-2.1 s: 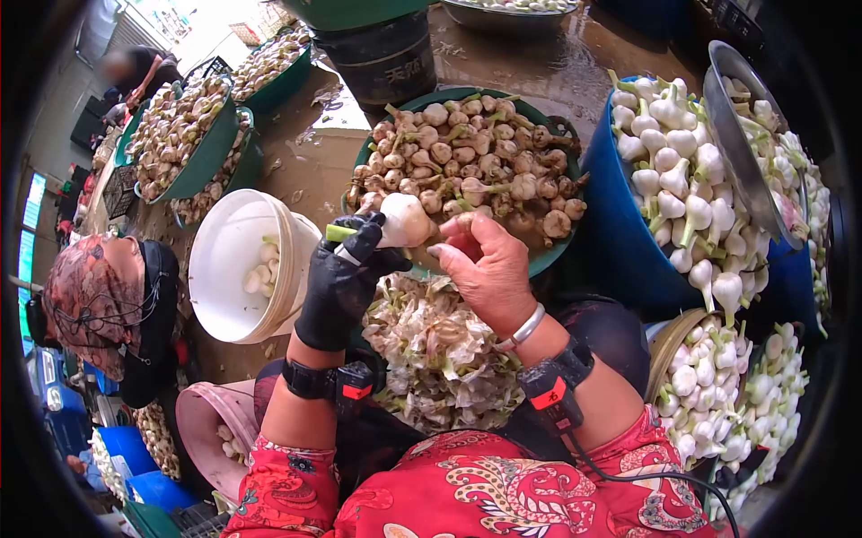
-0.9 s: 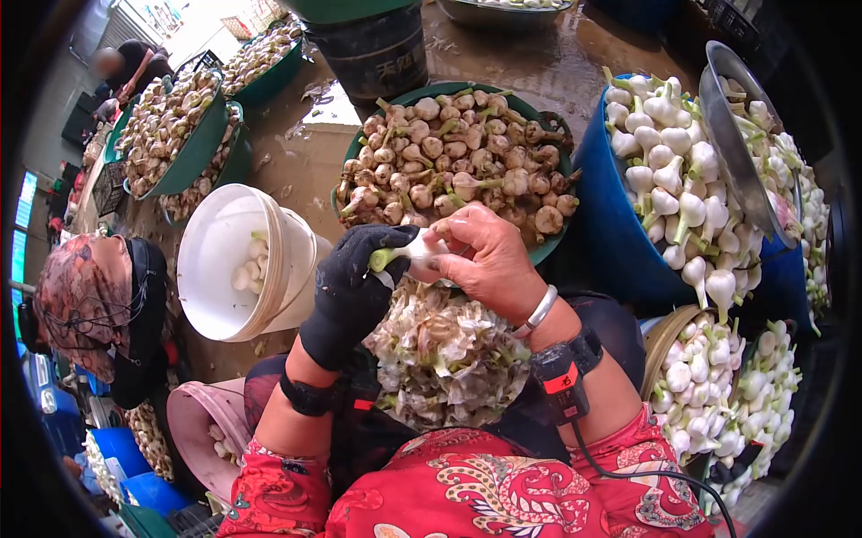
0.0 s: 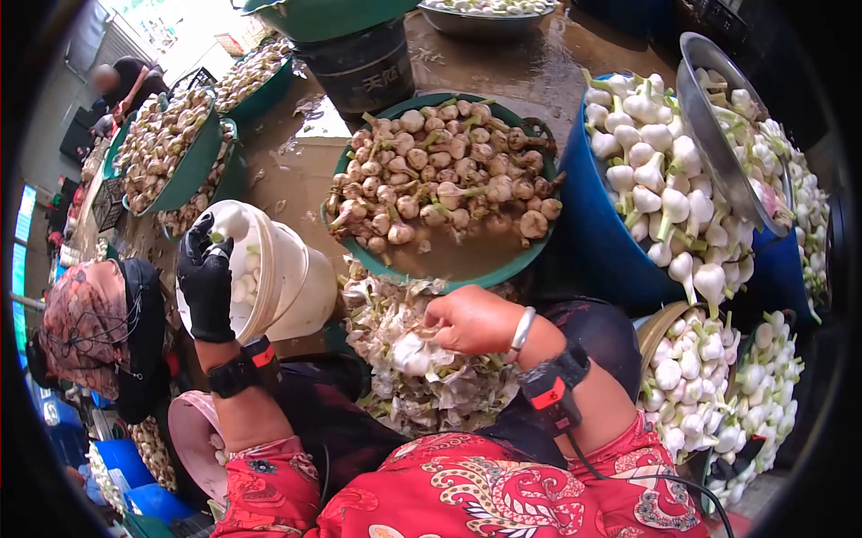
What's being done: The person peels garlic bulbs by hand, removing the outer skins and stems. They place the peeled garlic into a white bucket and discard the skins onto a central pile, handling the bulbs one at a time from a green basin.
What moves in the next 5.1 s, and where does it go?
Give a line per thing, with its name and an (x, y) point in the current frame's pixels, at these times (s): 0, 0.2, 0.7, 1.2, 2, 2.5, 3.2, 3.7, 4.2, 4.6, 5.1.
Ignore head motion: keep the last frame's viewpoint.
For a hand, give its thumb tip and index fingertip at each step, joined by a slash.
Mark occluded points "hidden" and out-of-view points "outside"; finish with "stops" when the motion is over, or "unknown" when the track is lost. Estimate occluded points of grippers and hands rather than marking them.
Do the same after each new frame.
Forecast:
garlic bulb: hidden hidden (456, 186) (422, 244) (433, 235) (415, 255) (427, 234) (440, 231) (418, 241) (417, 252) (427, 272)
left hand: (228, 238)/(220, 216) (388, 239)/(388, 218) (466, 201)/(461, 202) (384, 237)/(402, 227) (396, 236)/(409, 231) (376, 260)/(389, 248) (389, 245)/(398, 227) (352, 227)/(362, 209) (385, 241)/(398, 222) (390, 255)/(395, 233) (392, 267)/(400, 247)
right hand: (441, 330)/(436, 320) (436, 299)/(434, 284) (467, 243)/(472, 224) (410, 270)/(416, 215) (418, 261)/(425, 202) (400, 278)/(406, 214) (436, 230)/(419, 215) (429, 246)/(433, 205) (408, 252)/(408, 216) (415, 250)/(408, 224) (431, 256)/(408, 262)

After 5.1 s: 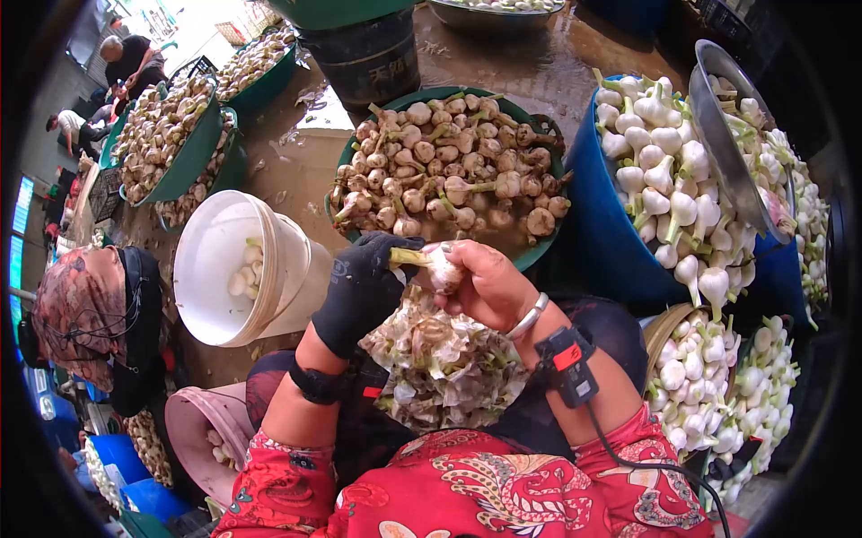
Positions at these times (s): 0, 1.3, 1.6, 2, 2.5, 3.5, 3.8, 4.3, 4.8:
garlic bulb: (443, 269) (423, 264) (402, 242) (439, 249) (438, 250) (415, 243) (421, 248) (417, 244) (418, 242)
left hand: (406, 263)/(415, 242) (391, 258)/(399, 234) (369, 243)/(378, 221) (402, 257)/(408, 232) (383, 253)/(411, 238) (417, 263)/(419, 227) (428, 272)/(419, 229) (422, 268)/(417, 231) (425, 266)/(428, 227)
right hand: (448, 253)/(423, 258) (446, 246)/(429, 244) (437, 324)/(436, 293) (438, 251)/(432, 224) (454, 253)/(423, 223) (447, 251)/(442, 231) (448, 253)/(446, 243) (453, 247)/(445, 231) (476, 238)/(471, 240)

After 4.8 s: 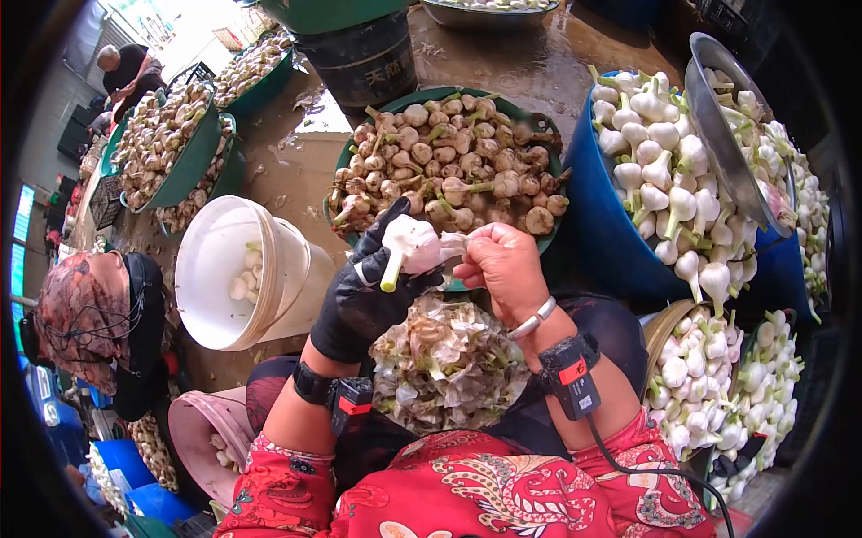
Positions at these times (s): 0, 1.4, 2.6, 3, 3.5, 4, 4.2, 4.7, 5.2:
garlic bulb: (412, 243) (287, 231) hidden hidden hidden hidden hidden hidden hidden
garlic bulb: hidden hidden hidden hidden (459, 239) (433, 234) (429, 236) (436, 273) (428, 304)
left hand: (420, 268)/(422, 228) (267, 250)/(273, 220) (466, 293)/(474, 279) (445, 213)/(451, 202) (429, 231)/(440, 224) (388, 240)/(407, 226) (389, 239)/(403, 218) (403, 266)/(410, 246) (398, 265)/(401, 234)
right hand: (471, 238)/(467, 241) (453, 236)/(450, 253) (447, 317)/(440, 301) (466, 291)/(461, 269) (454, 260)/(451, 203) (423, 260)/(432, 210) (421, 260)/(432, 207) (439, 239)/(416, 257) (431, 260)/(408, 289)

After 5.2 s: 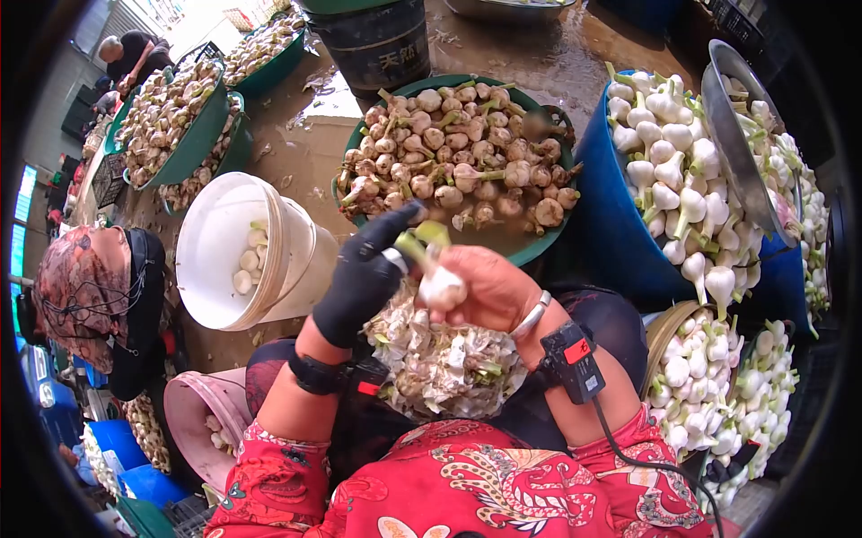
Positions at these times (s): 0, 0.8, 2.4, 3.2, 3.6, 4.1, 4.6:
garlic bulb: (442, 286) (403, 213) (345, 192) hidden hidden hidden hidden
garlic bulb: hidden hidden hidden hidden (468, 223) (449, 226) (462, 217)
left hand: (412, 246)/(417, 215) (371, 207)/(389, 199) (316, 203)/(322, 188) (460, 218)/(453, 221) (420, 215)/(430, 206) (412, 211)/(425, 209) (420, 221)/(426, 219)
right hand: (447, 242)/(421, 271) (435, 302)/(423, 289) (482, 226)/(494, 245) (569, 176)/(560, 162) (462, 238)/(455, 183) (425, 257)/(446, 186) (438, 238)/(456, 188)

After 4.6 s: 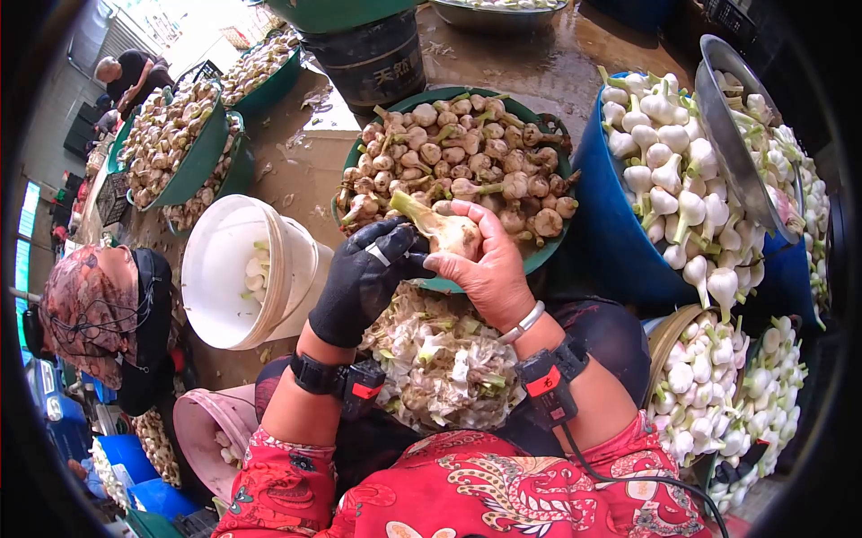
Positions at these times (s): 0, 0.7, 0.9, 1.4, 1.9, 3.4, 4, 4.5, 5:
garlic bulb: (454, 238) (441, 242) (437, 249) (452, 231) (464, 269) (404, 237) hidden hidden hidden
garlic bulb: hidden hidden hidden hidden hidden (504, 253) (504, 253) (499, 237) (452, 256)
left hand: (412, 245)/(418, 242) (418, 259)/(430, 247) (420, 267)/(429, 257) (408, 257)/(421, 238) (408, 252)/(411, 223) (364, 227)/(369, 209) (494, 255)/(487, 233) (489, 224)/(487, 230) (412, 248)/(428, 238)
right hand: (430, 260)/(448, 209) (422, 272)/(441, 210) (418, 282)/(431, 213) (446, 241)/(454, 208) (483, 255)/(437, 253) (450, 303)/(442, 295) (561, 193)/(553, 174) (541, 203)/(539, 186) (449, 254)/(454, 219)

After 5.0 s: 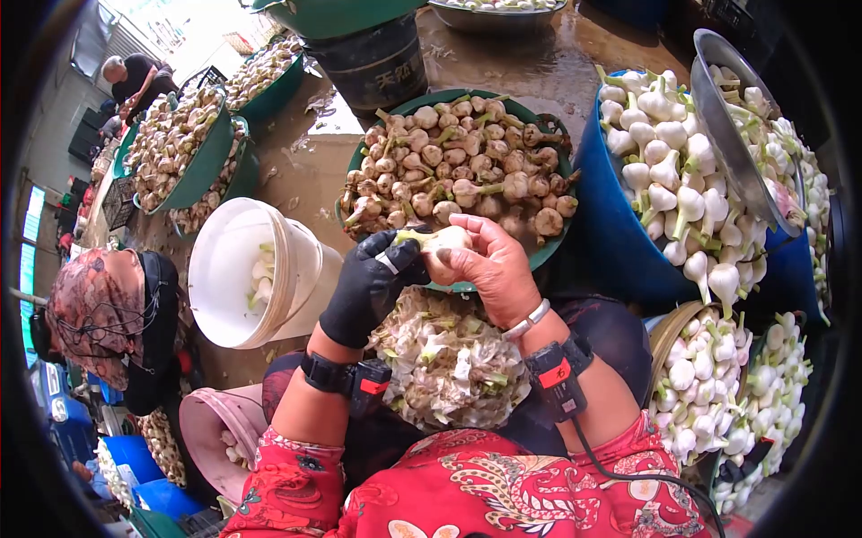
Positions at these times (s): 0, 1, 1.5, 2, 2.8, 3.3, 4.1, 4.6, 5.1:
garlic bulb: (448, 253) (443, 283) (375, 236) (307, 228) hidden hidden hidden hidden hidden
garlic bulb: hidden hidden hidden (475, 263) (474, 252) (427, 255) (422, 313) (417, 271) (416, 264)
left hand: (410, 245)/(425, 237) (420, 273)/(425, 246) (360, 249)/(364, 228) (270, 222)/(276, 207) (463, 256)/(462, 250) (391, 246)/(410, 230) (416, 267)/(427, 243) (395, 257)/(406, 244) (409, 265)/(412, 239)
right hand: (445, 251)/(451, 217) (441, 256)/(430, 254) (466, 252)/(460, 252) (463, 314)/(469, 312) (520, 197)/(513, 188) (428, 282)/(426, 225) (434, 293)/(412, 313) (441, 260)/(432, 242) (440, 273)/(440, 263)

